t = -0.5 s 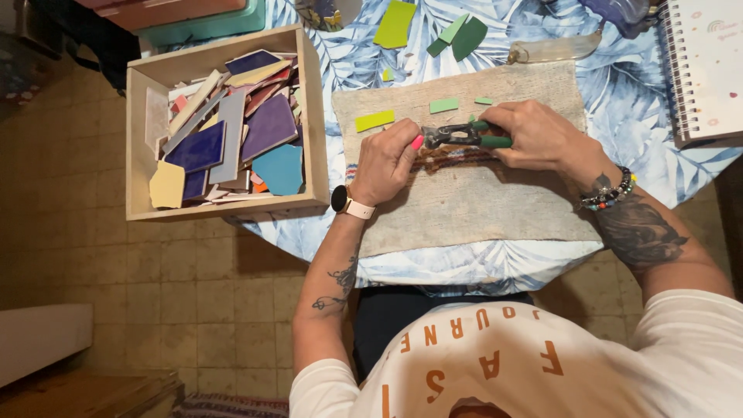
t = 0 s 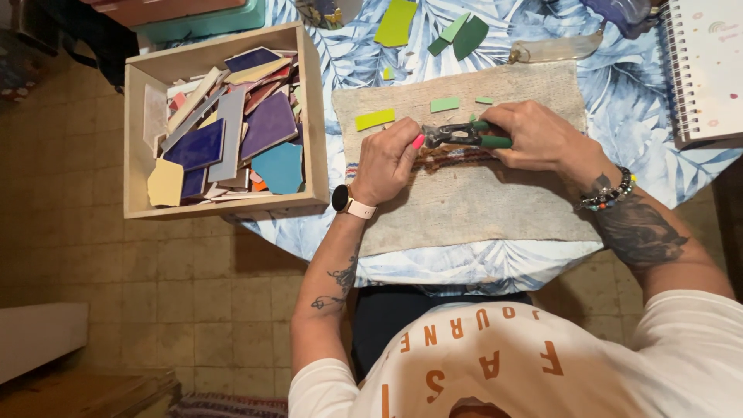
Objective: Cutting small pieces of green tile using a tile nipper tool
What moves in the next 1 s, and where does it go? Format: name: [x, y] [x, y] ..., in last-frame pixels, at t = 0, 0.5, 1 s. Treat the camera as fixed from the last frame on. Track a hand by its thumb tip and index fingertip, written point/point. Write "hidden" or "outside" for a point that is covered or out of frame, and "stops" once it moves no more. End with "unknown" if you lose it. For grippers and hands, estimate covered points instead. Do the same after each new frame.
right hand: [488, 150]/[493, 134] [491, 150]/[494, 136] [490, 150]/[477, 124]

